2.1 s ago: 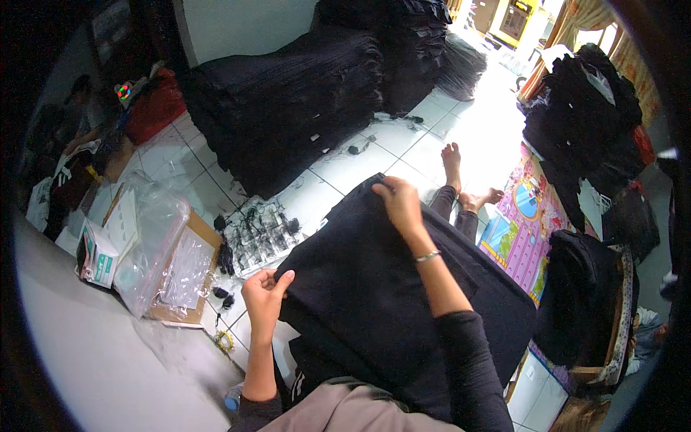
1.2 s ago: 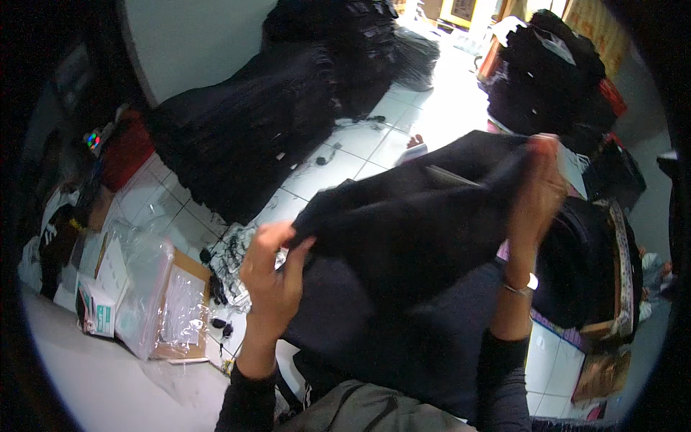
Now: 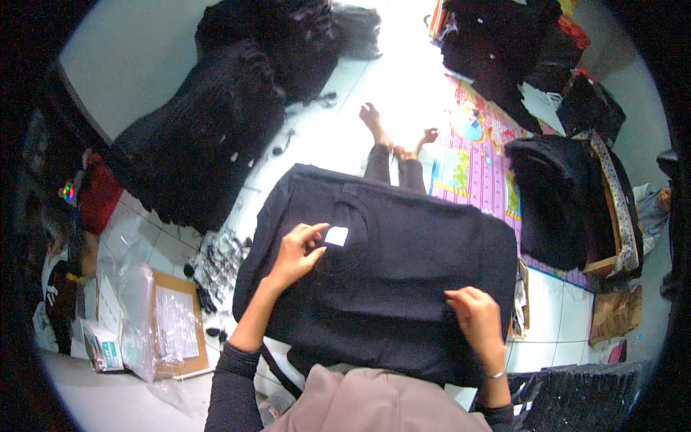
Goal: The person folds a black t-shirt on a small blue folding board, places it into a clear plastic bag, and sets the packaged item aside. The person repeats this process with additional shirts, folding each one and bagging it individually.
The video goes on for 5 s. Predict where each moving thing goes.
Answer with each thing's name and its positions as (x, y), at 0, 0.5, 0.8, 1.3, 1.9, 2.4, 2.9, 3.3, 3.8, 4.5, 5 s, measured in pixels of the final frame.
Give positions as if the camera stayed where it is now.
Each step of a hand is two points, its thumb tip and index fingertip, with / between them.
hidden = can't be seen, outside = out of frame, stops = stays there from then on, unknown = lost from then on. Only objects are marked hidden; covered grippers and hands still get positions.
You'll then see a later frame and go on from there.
left hand: (322, 251)/(327, 227) (329, 262)/(344, 242) (333, 269)/(346, 240) (314, 247)/(312, 231) (351, 252)/(350, 226) (377, 193)/(366, 170) (381, 210)/(359, 188) (356, 196)/(342, 180) (327, 296)/(308, 308) (336, 322)/(343, 312) (283, 300)/(259, 255)
right hand: (453, 303)/(453, 298) (422, 288)/(426, 286) (425, 289)/(428, 287) (426, 288)/(429, 286) (412, 275)/(417, 250) (411, 255)/(419, 219) (458, 201)/(468, 201) (454, 241)/(465, 221) (400, 236)/(404, 208) (363, 323)/(351, 302) (355, 318)/(352, 298)

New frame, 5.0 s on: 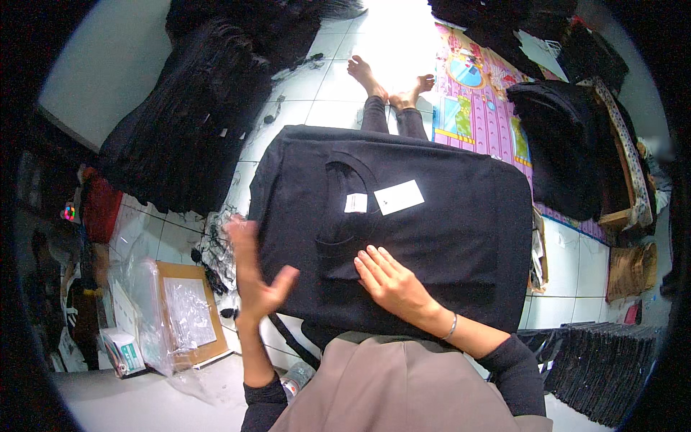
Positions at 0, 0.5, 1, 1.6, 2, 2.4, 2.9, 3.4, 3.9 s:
black t-shirt: (408, 221) (424, 217) (404, 214) (400, 222) (406, 211) (403, 213) (403, 235) (487, 253) (492, 270)
clear plastic bag: hidden hidden hidden hidden (169, 313) (167, 317) (142, 313) (334, 208) (338, 199)
left hand: (287, 270)/(254, 226) (322, 254)/(319, 255) (355, 176)/(345, 182) (268, 182)/(264, 171) (149, 276)/(150, 284) (147, 284)/(147, 286) (130, 274)/(138, 280) (407, 226)/(387, 189) (374, 237)/(370, 202)
right hand: (364, 280)/(358, 259) (494, 276)/(487, 259) (482, 198)/(494, 196) (394, 189)/(417, 192) (400, 182)/(422, 189) (402, 182)/(423, 189) (380, 203)/(361, 175) (492, 222)/(496, 189) (503, 234)/(513, 206)

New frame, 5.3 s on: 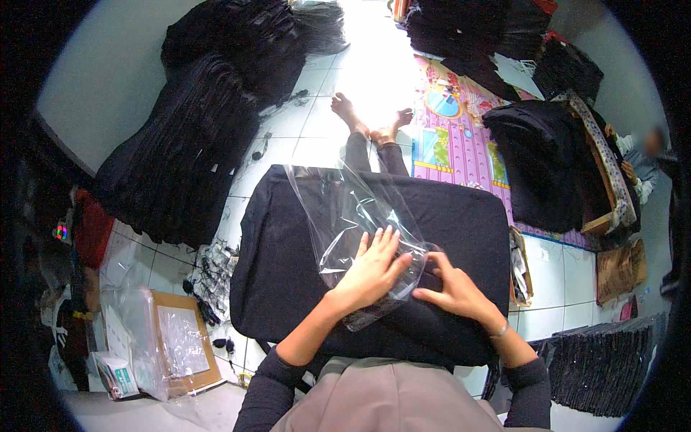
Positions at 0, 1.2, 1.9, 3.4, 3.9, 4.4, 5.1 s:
black t-shirt: (416, 297) (361, 263) (398, 236) (378, 238) (378, 238) (365, 234) (408, 258)
clear plastic bag: (356, 238) (321, 233) (382, 236) (377, 239) (379, 240) (365, 234) (408, 258)
left hand: (409, 257)/(396, 230) (328, 293)/(309, 279) (372, 303)/(357, 282) (315, 244)/(311, 241) (303, 199)/(287, 175) (292, 258)/(279, 236) (392, 345)/(407, 316)
right hand: (418, 296)/(430, 259) (414, 311)/(414, 306) (452, 267)/(461, 265) (302, 214)/(296, 190) (379, 354)/(373, 336) (415, 184)/(427, 184) (397, 262)/(401, 234)

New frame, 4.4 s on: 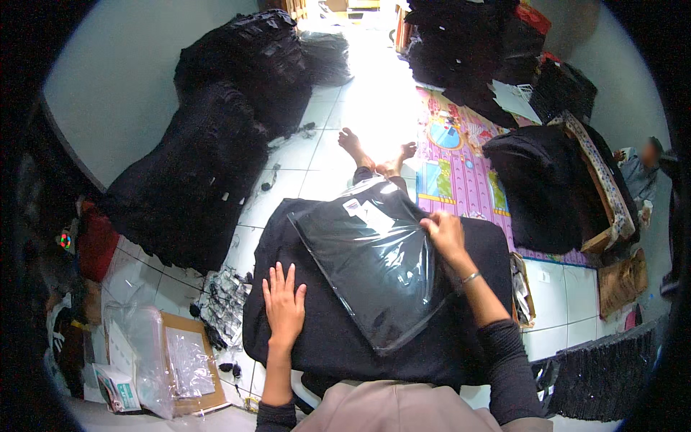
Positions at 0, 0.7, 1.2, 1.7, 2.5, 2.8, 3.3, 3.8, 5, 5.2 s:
black t-shirt: (373, 265) (415, 287) (406, 287) (381, 286) (395, 197) (395, 273) (390, 289) (391, 287) (399, 253) (401, 251)
clear plastic bag: (373, 265) (415, 287) (406, 287) (381, 288) (395, 191) (395, 273) (390, 291) (391, 289) (400, 255) (401, 254)
left hand: (303, 288)/(291, 266) (400, 369)/(415, 341) (407, 365)/(423, 352) (308, 334)/(310, 330) (249, 125)/(263, 112) (272, 297)/(290, 289) (387, 234)/(375, 208) (335, 304)/(324, 307) (335, 325)/(337, 303) (342, 331)/(344, 309)
right hand: (421, 217)/(432, 216) (405, 291)/(408, 264) (391, 226)/(400, 206) (451, 319)/(452, 300) (529, 150)/(526, 141) (516, 254)/(518, 252) (386, 249)/(394, 220) (451, 292)/(468, 275) (341, 325)/(347, 321) (398, 344)/(404, 339)

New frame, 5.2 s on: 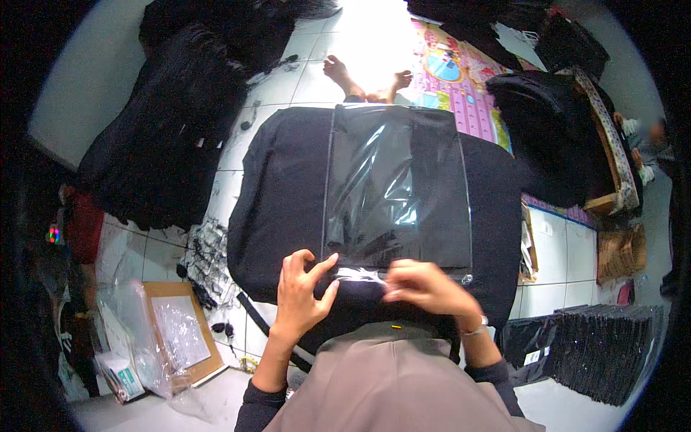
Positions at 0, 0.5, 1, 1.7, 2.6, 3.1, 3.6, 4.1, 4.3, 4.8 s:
black t-shirt: (398, 190) (398, 190) (399, 183) (401, 184) (413, 197) (420, 204) (580, 286) (540, 356) (528, 348) (520, 348)
clear plastic bag: (398, 192) (397, 191) (398, 185) (399, 186) (412, 197) (416, 203) (578, 284) (538, 355) (527, 347) (520, 348)
left hand: (333, 283)/(334, 258) (328, 270)/(325, 266) (329, 254)/(323, 255) (323, 267)/(321, 249) (390, 258)/(368, 211) (348, 274)/(355, 253) (272, 189)/(271, 178) (273, 195)/(270, 183) (269, 195)/(268, 182) (278, 201)/(275, 189)
right hand: (396, 298)/(403, 291) (503, 270)/(507, 267) (409, 265)/(425, 261) (478, 266)/(473, 257) (365, 232)/(370, 200) (399, 260)/(410, 233) (603, 317)/(592, 300) (570, 364)/(563, 374) (536, 338)/(545, 351) (496, 347)/(508, 345)

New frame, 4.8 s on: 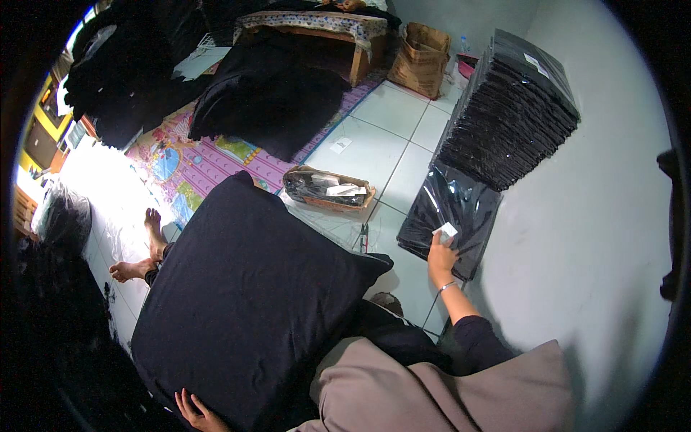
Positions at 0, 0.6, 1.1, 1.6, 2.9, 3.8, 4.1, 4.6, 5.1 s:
black t-shirt: (248, 302) (248, 302) (248, 302) (248, 302) (261, 310) (270, 321) (250, 312) (247, 298) (245, 305)
left hand: (192, 396)/(185, 391) (179, 420)/(173, 424) outside outside outside outside outside outside outside
right hand: (434, 244)/(440, 229) (449, 197)/(462, 177) (390, 204)/(391, 194) (305, 283)/(299, 273) (381, 146)/(371, 148) (393, 130)/(396, 129) (345, 83)/(339, 83) (321, 160)/(326, 164) (247, 201)/(235, 192)

